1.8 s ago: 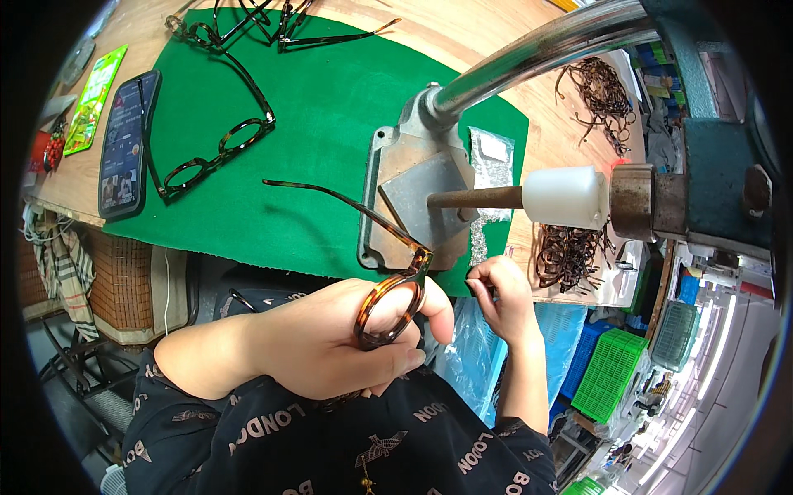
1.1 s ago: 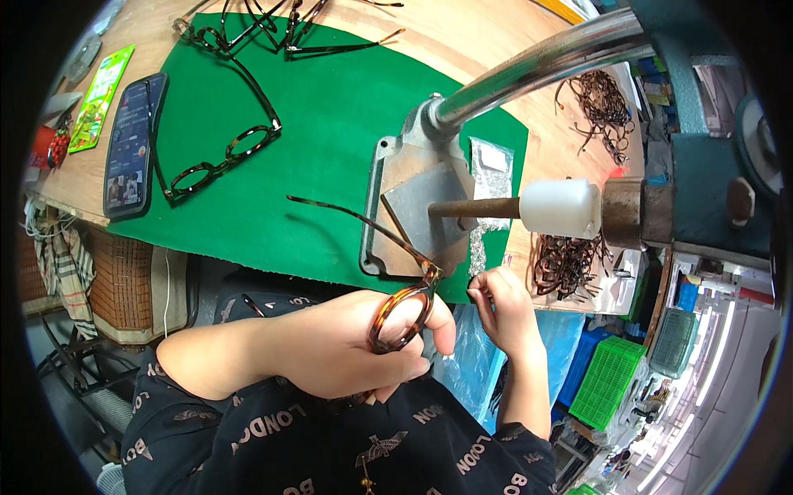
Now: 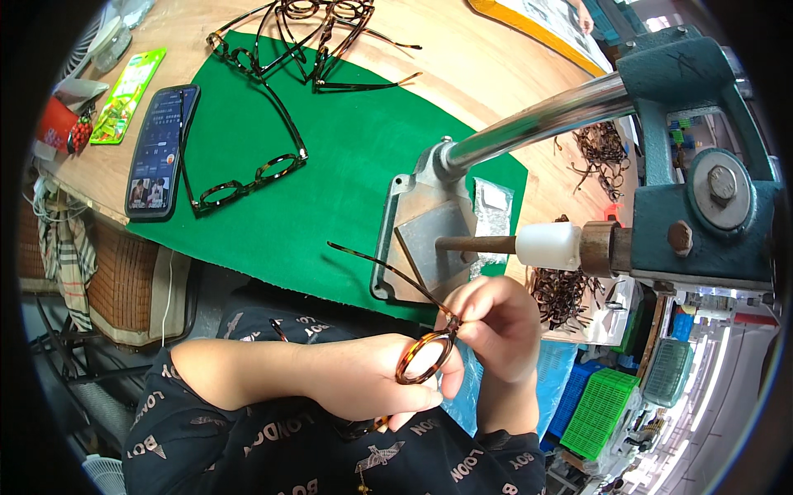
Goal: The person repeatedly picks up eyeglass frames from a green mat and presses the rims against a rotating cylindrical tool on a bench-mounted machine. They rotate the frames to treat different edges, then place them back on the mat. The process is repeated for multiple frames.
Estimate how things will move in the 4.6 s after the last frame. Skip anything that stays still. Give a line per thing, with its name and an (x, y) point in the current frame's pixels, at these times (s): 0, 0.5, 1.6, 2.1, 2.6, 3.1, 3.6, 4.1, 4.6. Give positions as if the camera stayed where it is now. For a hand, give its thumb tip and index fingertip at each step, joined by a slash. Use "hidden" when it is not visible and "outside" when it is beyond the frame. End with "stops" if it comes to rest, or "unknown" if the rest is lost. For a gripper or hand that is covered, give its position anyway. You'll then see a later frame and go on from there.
tortoiseshell eyeglass frame: (423, 359) (506, 305) (563, 299) (507, 275) (288, 200) stops
tortoiseshell eyeglass frame: (233, 56) (233, 56) (233, 56) (233, 56) (233, 56) (274, 4) (308, 39) (404, 121) (455, 167)
left hand: (440, 402)/(447, 396) (550, 337)/(541, 362) (605, 299)/(596, 342) (546, 305)/(503, 337) (280, 93)/(257, 95) outside outside (428, 242)/(391, 51) (445, 325)/(443, 122)
right hand: (456, 331)/(466, 316) (553, 320)/(549, 311) unknown

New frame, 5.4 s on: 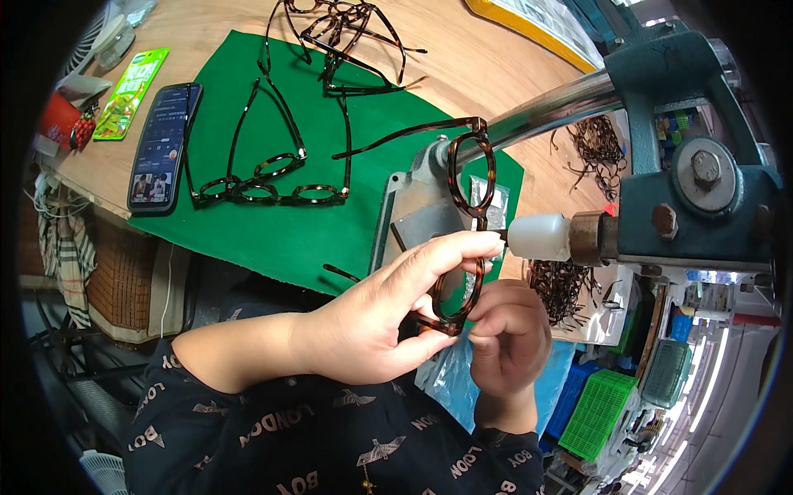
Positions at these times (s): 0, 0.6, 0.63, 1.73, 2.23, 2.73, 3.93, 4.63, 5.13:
tortoiseshell eyeglass frame: (473, 220) (470, 218) (470, 218) (498, 186) (546, 159) (519, 152) (372, 336) (404, 341) (420, 353)
left hand: (439, 335)/(489, 238) (442, 333)/(482, 228) (441, 333)/(482, 229) (501, 322)/(525, 185) (548, 281)/(553, 149) (514, 292)/(537, 136) (429, 381)/(424, 379) (424, 384)/(436, 369) (438, 387)/(440, 384)
right hand: (466, 322)/(478, 323) (453, 322)/(465, 318) (454, 321)/(464, 318) (534, 325)/(525, 307) unknown

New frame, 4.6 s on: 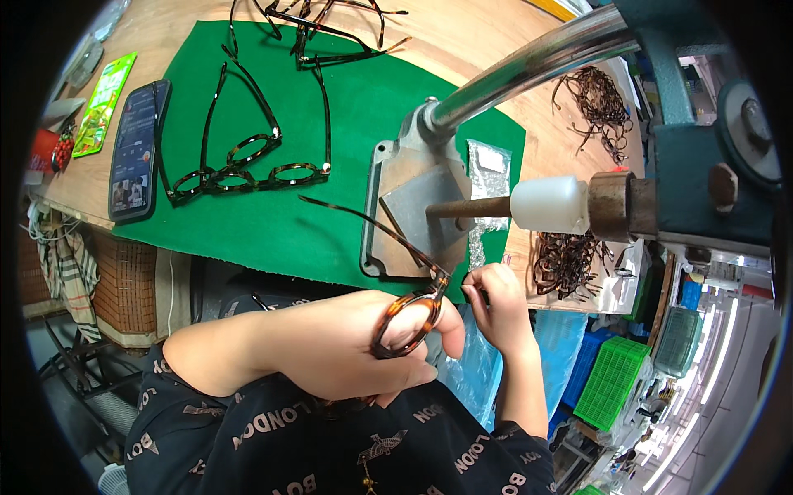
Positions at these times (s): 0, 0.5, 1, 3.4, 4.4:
tortoiseshell eyeglass frame: (404, 327) (419, 342) (416, 349) (465, 285) (186, 161)
tortoiseshell eyeglass frame: (301, 10) (301, 10) (301, 10) (301, 10) outside
left hand: (424, 378)/(438, 360) (441, 379)/(444, 374) (447, 391)/(449, 385) (563, 293)/(515, 326) (294, 16)/(280, 21)
right hand: (469, 288)/(475, 284) (451, 306)/(462, 306) (453, 309)/(466, 303) unknown

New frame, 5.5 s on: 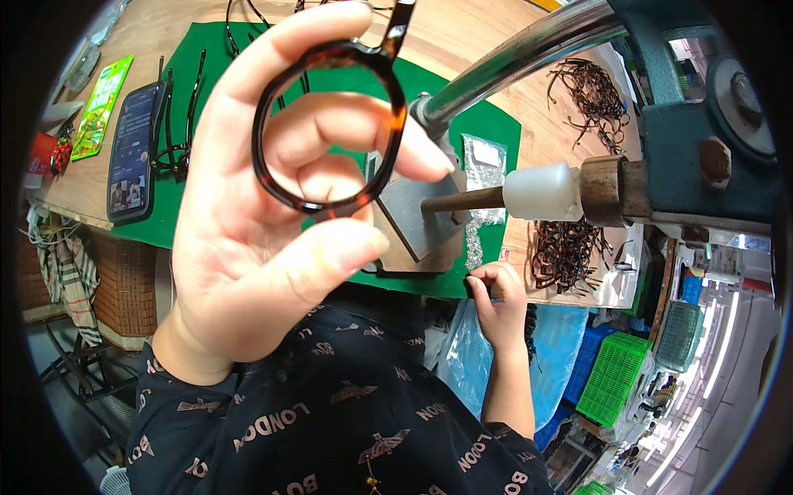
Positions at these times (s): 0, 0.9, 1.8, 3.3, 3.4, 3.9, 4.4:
tortoiseshell eyeglass frame: (365, 80) (406, 111) (416, 114) (439, 161) stops
left hand: (402, 235)/(303, 36) (430, 283)/(347, 66) (413, 279)/(414, 109) (443, 299)/(458, 165) stops
right hand: (470, 280)/(477, 278) (472, 280)/(478, 275) (469, 275)/(475, 273) (457, 278)/(466, 275) stops

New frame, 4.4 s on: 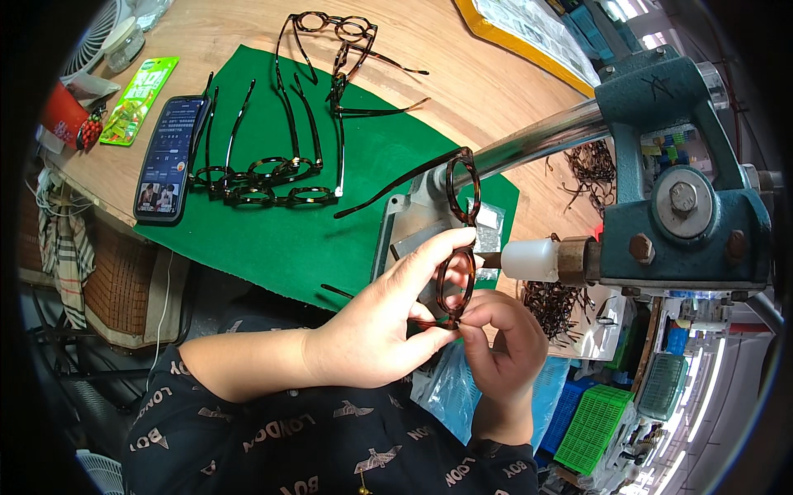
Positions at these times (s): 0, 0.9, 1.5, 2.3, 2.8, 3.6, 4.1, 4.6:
left hand: (444, 337)/(462, 230) (446, 338)/(463, 229) (445, 336)/(460, 229) (438, 333)/(460, 228) (446, 339)/(465, 224) (451, 337)/(468, 223) (461, 338)/(468, 220) (461, 338)/(467, 219)
right hand: (458, 322)/(466, 317) (462, 322)/(469, 318) (458, 320)/(466, 317) (452, 325)/(465, 320) (455, 330)/(466, 320) (461, 331)/(469, 316) (456, 337)/(460, 318) (454, 343)/(463, 320)

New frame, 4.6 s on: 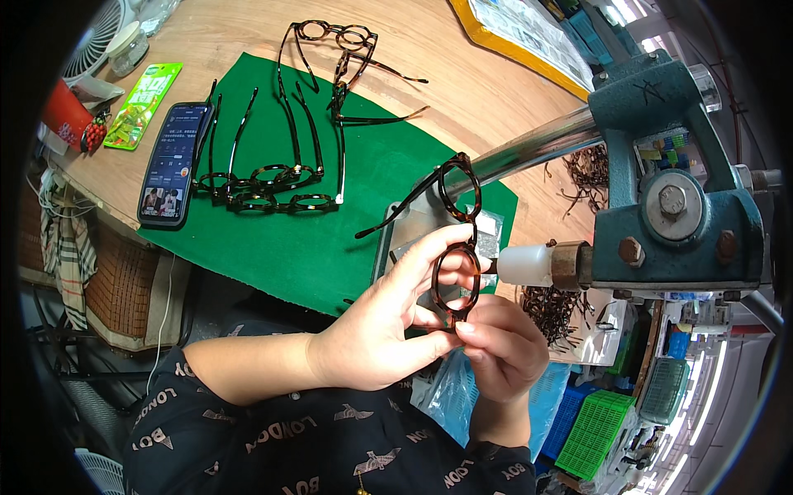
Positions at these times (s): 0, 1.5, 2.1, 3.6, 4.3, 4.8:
tortoiseshell eyeglass frame: (466, 235) (458, 221) (460, 215) (505, 196) (383, 266) (390, 337)
left hand: (458, 342)/(464, 226) (455, 330)/(456, 215) (453, 323)/(456, 211) (492, 318)/(495, 166) (421, 349)/(413, 326) (424, 379)/(424, 380)
right hand: (451, 346)/(460, 324) (485, 386)/(469, 307) (472, 394)/(470, 306) (716, 413)/(746, 345) (462, 331)/(466, 329) (458, 329)/(463, 325)

